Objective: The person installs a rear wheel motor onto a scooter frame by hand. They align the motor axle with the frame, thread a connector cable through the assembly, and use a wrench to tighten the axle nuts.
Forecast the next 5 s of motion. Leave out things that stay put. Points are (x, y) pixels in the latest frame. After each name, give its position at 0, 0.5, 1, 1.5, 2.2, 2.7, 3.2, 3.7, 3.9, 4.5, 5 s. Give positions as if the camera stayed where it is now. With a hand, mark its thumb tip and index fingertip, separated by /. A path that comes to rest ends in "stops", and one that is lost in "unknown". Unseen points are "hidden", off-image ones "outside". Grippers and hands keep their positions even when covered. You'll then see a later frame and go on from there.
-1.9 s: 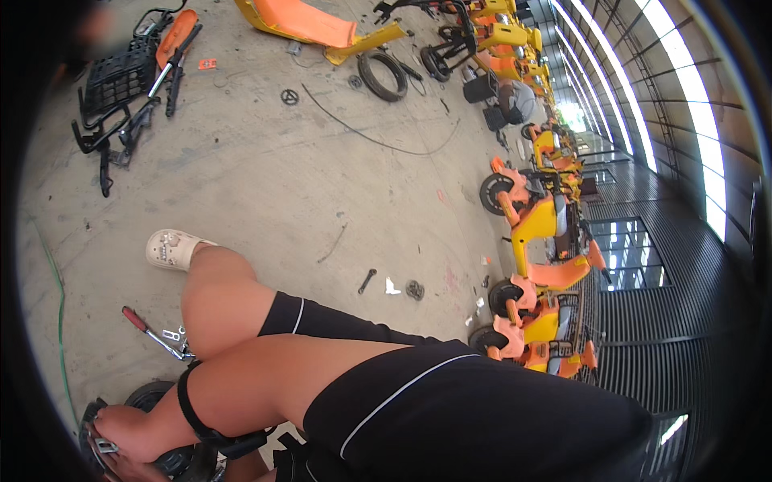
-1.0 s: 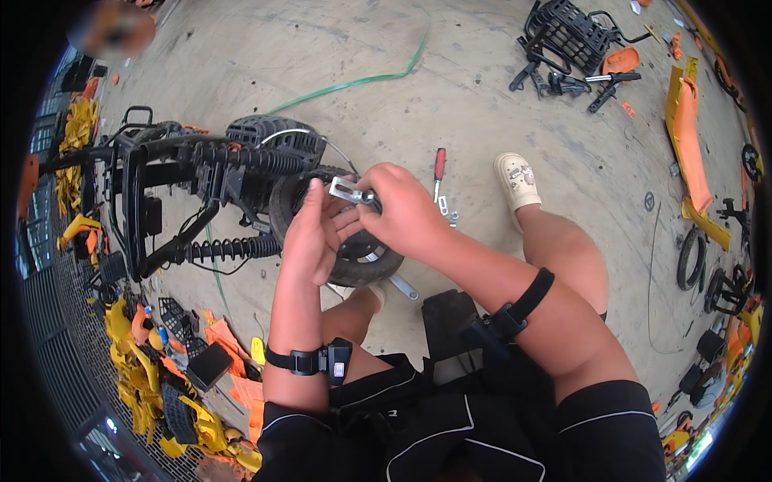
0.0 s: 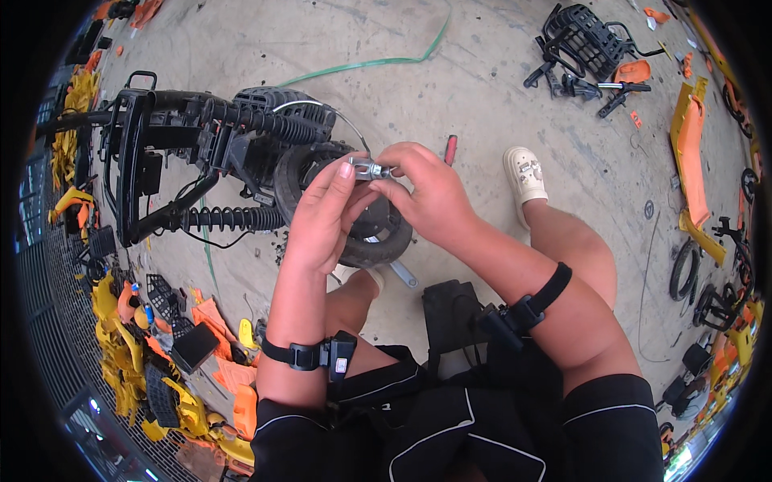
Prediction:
silver slotted metal axle bracket: (367, 170) (374, 168) (374, 161) (373, 157) (382, 150) (385, 145) (390, 147) (389, 158) (391, 150) (397, 130) (392, 141)
left hand: (342, 165)/(366, 158) (354, 164)/(374, 155) (348, 159)/(374, 148) (348, 156)/(374, 143) (359, 167)/(375, 138) (384, 173)/(380, 126) (395, 178)/(382, 127) (393, 174)/(382, 132) (401, 173)/(388, 131) (400, 155)/(390, 125) (381, 143)/(382, 142)
right hand: (379, 187)/(384, 167) (387, 186)/(395, 163) (390, 178)/(399, 155) (393, 170)/(403, 151) (389, 159)/(404, 139) (390, 151)/(400, 140) (396, 139)/(401, 137) (400, 131)/(397, 145) (400, 138)/(398, 152) (396, 148)/(397, 148) (403, 155)/(403, 156)

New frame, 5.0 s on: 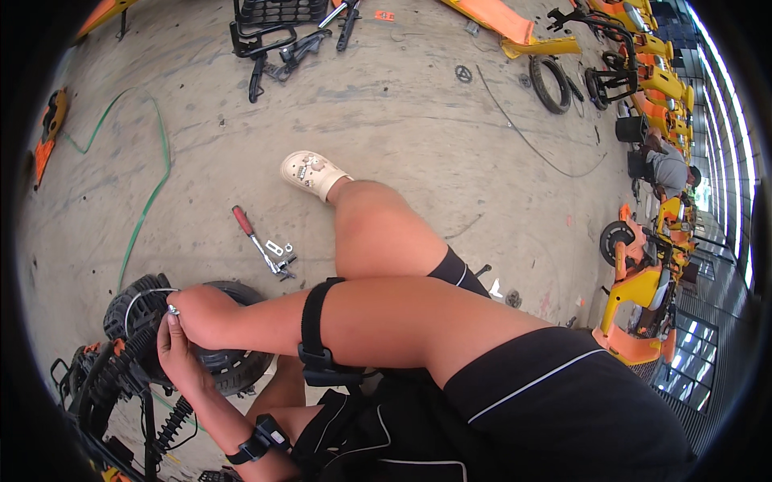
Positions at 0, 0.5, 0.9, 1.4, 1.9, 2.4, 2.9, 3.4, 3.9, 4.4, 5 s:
silver slotted metal axle bracket: (172, 310) (183, 323) (172, 332) (177, 346) (176, 347) (170, 344) (170, 337) stops
left hand: (171, 318)/(175, 308) (168, 322)/(168, 307) (161, 337)/(161, 320) (163, 346)/(163, 329) (166, 349)/(161, 332) (167, 348)/(158, 335) (170, 344)/(158, 332) (171, 342)/(160, 331) (176, 338)/(163, 327) stops
right hand: (181, 318)/(185, 314) (190, 329)/(166, 303) (186, 350)/(157, 313) (177, 343)/(161, 331) (176, 344)/(162, 335) (174, 344)/(166, 332) (171, 339)/(173, 329) (172, 332)/(180, 326) stops

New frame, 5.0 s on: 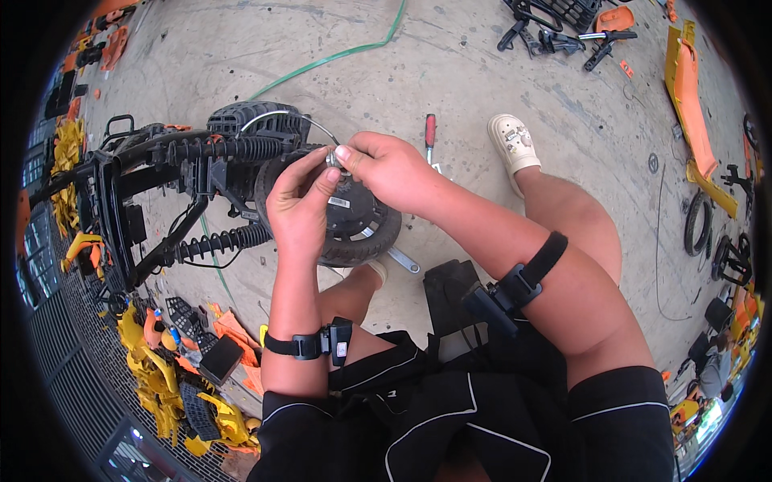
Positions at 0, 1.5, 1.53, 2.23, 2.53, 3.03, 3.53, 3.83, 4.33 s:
silver slotted metal axle bracket: (333, 160) (345, 165) (346, 166) hidden hidden hidden hidden (319, 176) (338, 166)
left hand: (337, 172)/(324, 152) (338, 171)/(339, 155) (340, 174)/(342, 157) (361, 187)/(362, 179) (359, 176)/(362, 171) (333, 165)/(341, 167) (312, 176)/(319, 171) (321, 179)/(327, 175) (327, 167)/(334, 164)
right hand: (340, 153)/(348, 164) (366, 169)/(353, 144) (368, 173)/(351, 150) (361, 204)/(343, 187) (350, 204)/(345, 187) (321, 185)/(334, 165) (318, 186)/(331, 169) (339, 188)/(336, 154) (351, 183)/(355, 165)

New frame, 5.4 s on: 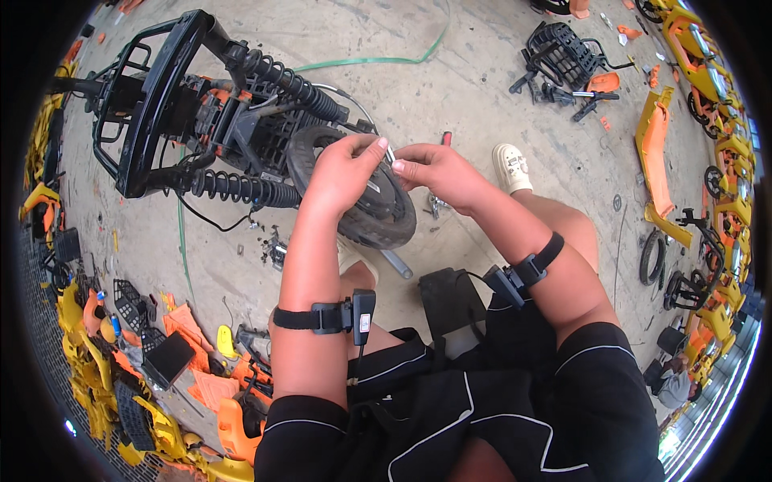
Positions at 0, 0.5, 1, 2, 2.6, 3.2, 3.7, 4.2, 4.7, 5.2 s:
silver slotted metal axle bracket: (390, 153) hidden hidden hidden hidden hidden hidden hidden (452, 157) hidden
left hand: (383, 143)/(377, 146) (350, 116)/(351, 122) (399, 120)/(390, 129) (421, 153)/(407, 156) (396, 147)/(387, 149) (352, 149)/(343, 146) (358, 156)/(357, 151) (417, 129)/(401, 111) (461, 163)/(448, 132) (479, 162)/(476, 157)
right hand: (393, 165)/(389, 165) (414, 159)/(416, 152) (440, 226)/(439, 233) (441, 231)/(438, 245) (416, 227)/(414, 226) (400, 154)/(398, 153) (447, 139)/(441, 141) (461, 131)/(467, 139) (459, 148)/(460, 160) (481, 134)/(484, 146)

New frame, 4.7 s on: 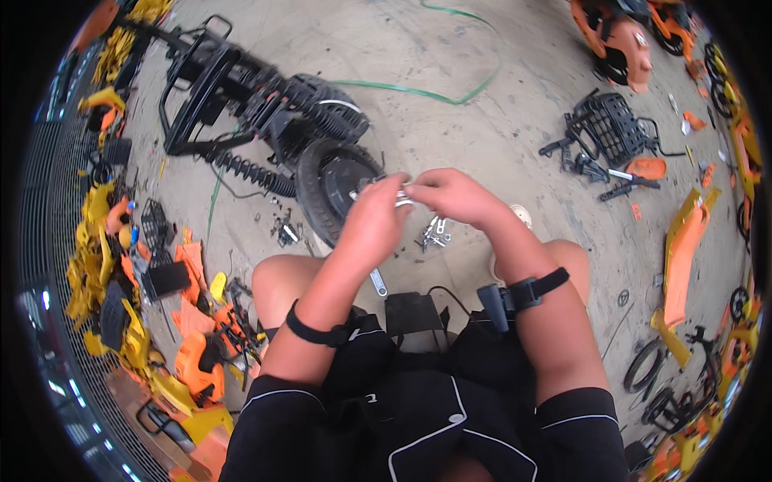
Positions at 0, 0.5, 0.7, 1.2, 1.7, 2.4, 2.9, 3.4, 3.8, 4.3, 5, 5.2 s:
small dark metal axle nut: hidden hidden hidden hidden hidden hidden hidden hidden hidden (416, 180) (392, 181) (393, 182)
left hand: (409, 205)/(406, 176) (433, 209)/(435, 205) (438, 213)/(437, 208) (435, 198)/(430, 190) (446, 236)/(442, 218) (436, 251)/(440, 236) (441, 252)/(444, 237) (454, 254)/(456, 244) (456, 257)/(460, 245) (452, 251)/(456, 243) (450, 245)/(454, 237) (450, 246)/(456, 236)
right hand: (411, 192)/(419, 203) (444, 185)/(446, 196) (449, 188)/(448, 195) (443, 190)/(442, 194) (434, 241)/(435, 245) (416, 263)/(419, 265) (458, 243)/(460, 247) (447, 245)/(449, 249) (433, 256)/(431, 259) (415, 179)/(422, 174) (392, 177)/(395, 187) (393, 180)/(395, 188)

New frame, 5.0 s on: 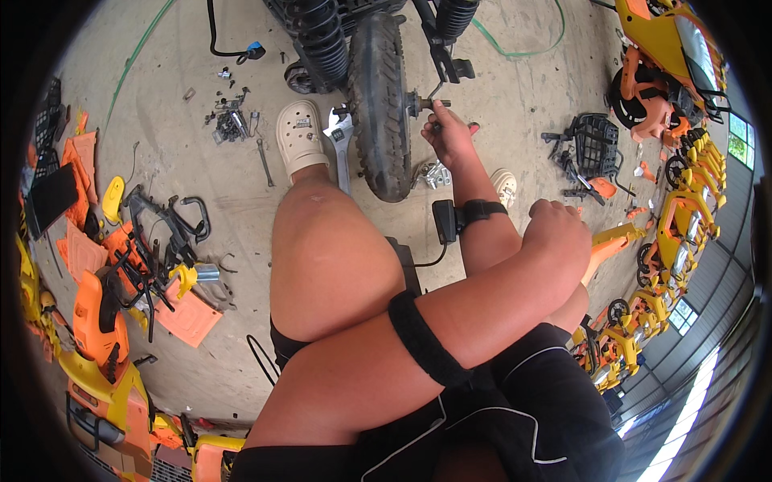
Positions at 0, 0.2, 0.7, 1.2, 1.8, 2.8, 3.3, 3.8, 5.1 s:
small dark metal axle nut: (433, 104) (431, 105) (436, 104) (448, 104) (455, 107) (447, 103) (444, 102) (443, 102) (433, 105)
right hand: (438, 101)/(431, 111) (435, 103)/(428, 112) (438, 103)/(430, 110) (449, 104)/(441, 108) (458, 107)/(450, 108) (446, 105)/(440, 108) (440, 104)/(434, 109) (441, 104)/(436, 107) (436, 108)/(428, 111)

